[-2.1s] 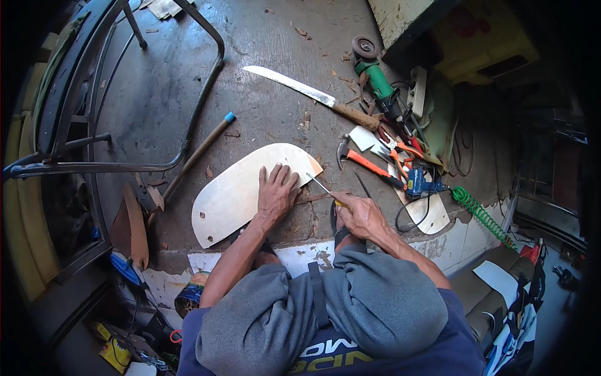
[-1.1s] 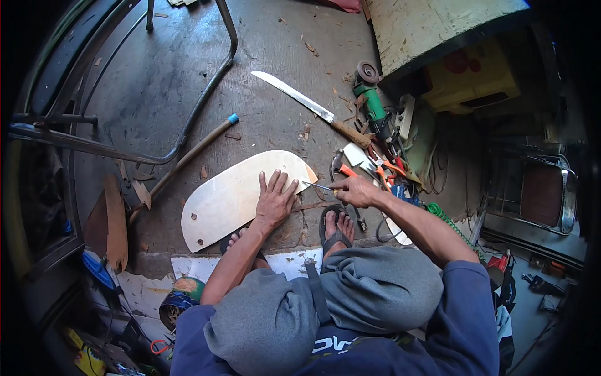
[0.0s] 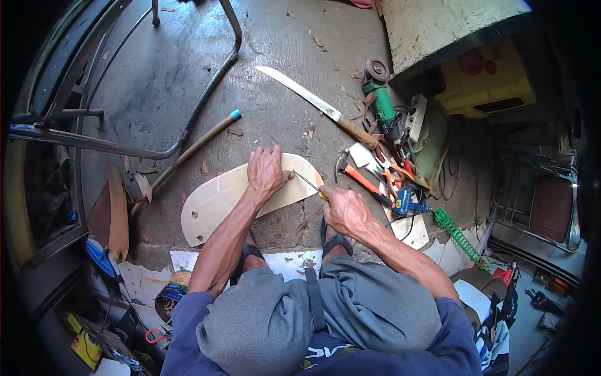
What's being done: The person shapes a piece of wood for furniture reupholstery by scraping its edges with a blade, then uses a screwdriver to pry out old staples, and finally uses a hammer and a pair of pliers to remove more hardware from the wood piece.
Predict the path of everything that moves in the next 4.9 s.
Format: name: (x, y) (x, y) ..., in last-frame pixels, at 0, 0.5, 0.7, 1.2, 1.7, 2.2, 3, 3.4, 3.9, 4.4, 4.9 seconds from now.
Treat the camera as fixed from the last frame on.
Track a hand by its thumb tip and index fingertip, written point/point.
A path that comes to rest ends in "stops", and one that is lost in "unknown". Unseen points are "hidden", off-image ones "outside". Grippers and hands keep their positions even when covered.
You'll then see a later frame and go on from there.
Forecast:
yellow-handled screwdriver: (319, 192) (313, 191) (307, 189) (312, 187) (315, 194) (317, 200) (387, 192) stops
left hand: (291, 174)/(277, 157) (293, 174)/(280, 158) (293, 174)/(280, 158) (295, 180)/(287, 166) (294, 183)/(289, 168) (296, 180)/(288, 167) (286, 173)/(272, 155) (293, 182)/(283, 162) (295, 183)/(285, 163) (293, 183)/(285, 162) (292, 189)/(289, 175)
right hand: (328, 202)/(326, 193) (323, 201)/(327, 195) (317, 199)/(322, 200) (321, 190)/(326, 189) (292, 183)/(296, 179) (316, 208)/(322, 199) (377, 201)/(381, 188) (327, 180)/(326, 173) (304, 181)/(305, 177) (301, 178)/(306, 174) (299, 172)/(305, 171)

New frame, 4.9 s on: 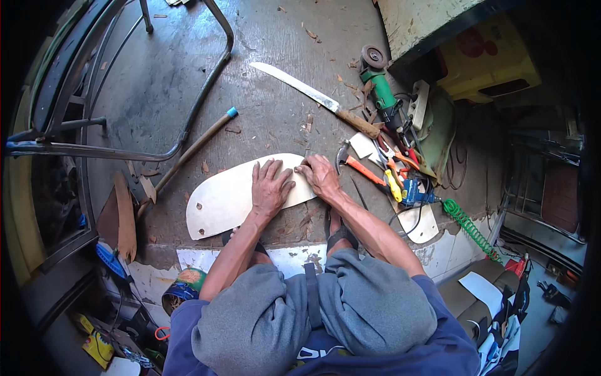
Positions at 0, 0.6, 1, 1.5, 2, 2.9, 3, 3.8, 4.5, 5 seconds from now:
orange-handled claw hammer: (363, 170) (358, 166) (350, 163) (318, 164) (319, 168) (311, 158) (311, 158) (314, 168) (348, 174) (374, 184)
left hand: (294, 183)/(290, 169) (293, 201)/(287, 164) (292, 202)/(286, 163) (289, 197)/(277, 159) (289, 198)/(283, 158) (289, 198)/(282, 158) (289, 198)/(283, 158) (290, 198)/(285, 160) (282, 176)/(275, 158) (257, 157)/(257, 151)
right hand: (300, 166)/(306, 164) (364, 176)/(368, 168) (355, 176)/(358, 173) (323, 176)/(330, 179) (323, 180)/(328, 182) (314, 169)/(320, 167) (315, 170)/(321, 168) (318, 180)/(321, 175) (352, 185)/(355, 182) (367, 220)/(370, 210)

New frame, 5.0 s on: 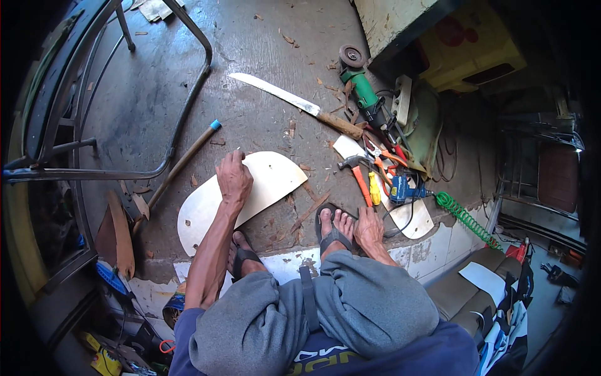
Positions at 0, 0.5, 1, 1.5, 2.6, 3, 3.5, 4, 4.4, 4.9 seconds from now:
rounded plywood panel: (235, 197) (235, 202) (231, 204) (231, 208) (238, 211) (234, 208) (223, 213) (225, 210) (238, 198) (234, 197)
thin dark metal file: hidden (318, 198) (302, 189) (296, 192) (294, 189) (304, 175) (261, 169) (284, 175) (302, 190) hidden
left hand: (244, 166)/(243, 160) (269, 176)/(248, 158) (272, 178)/(250, 169) (272, 178)/(251, 170) (278, 184)/(262, 179) (274, 181)/(257, 176) (261, 178)/(247, 176) (266, 179)/(248, 175) (271, 177)/(248, 165) (234, 164)/(235, 152)
right hand: (360, 220)/(362, 210) (334, 215)/(333, 203) (319, 205)/(313, 191) (304, 203)/(298, 201) (292, 196)/(290, 193) (304, 189)/(302, 179) (267, 182)/(272, 177) (278, 190)/(282, 182) (321, 202)/(319, 197) (355, 188)/(364, 170)

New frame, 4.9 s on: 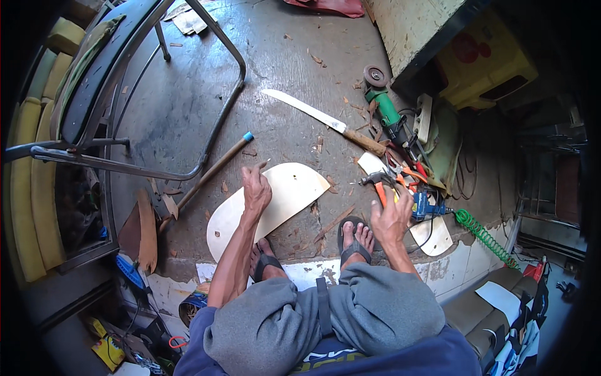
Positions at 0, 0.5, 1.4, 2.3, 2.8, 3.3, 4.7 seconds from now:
orange-handled claw hammer: (380, 193) (380, 193) (383, 194) (384, 185) (352, 186) (307, 183) (313, 179)
left hand: (265, 174)/(267, 163) (301, 183)/(298, 173) (295, 176)/(294, 173) (294, 180)/(294, 175) (293, 181)/(291, 172) (295, 195)/(281, 172) (295, 189)/(282, 168)
right hand: (378, 203)/(387, 186) (352, 210)/(352, 201) (370, 216)/(371, 210) (385, 200)/(390, 194) (355, 199)/(356, 187) (321, 200)/(318, 183) (324, 191)/(325, 181)

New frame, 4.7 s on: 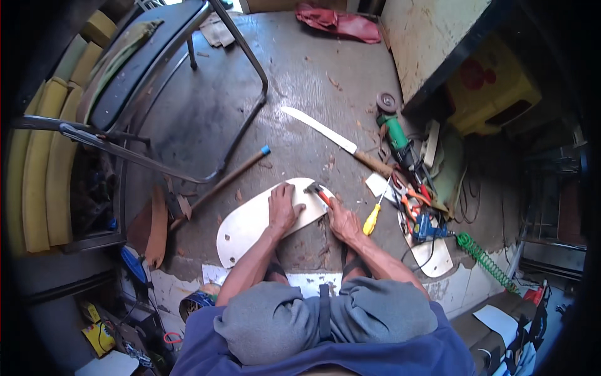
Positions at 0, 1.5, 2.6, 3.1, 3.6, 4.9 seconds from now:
orange-handled claw hammer: (324, 197) (391, 209) (397, 220) stops
left hand: (305, 206)/(295, 184) (311, 223)/(305, 198) (295, 218)/(286, 198) (294, 218)/(285, 198) (293, 218)/(285, 199) (298, 218)/(288, 197)
right hand: (332, 209)/(335, 200) (371, 223)/(376, 213) (389, 197)/(397, 187) (388, 181)/(388, 182) (405, 178)/(406, 178) (353, 203)/(354, 199)

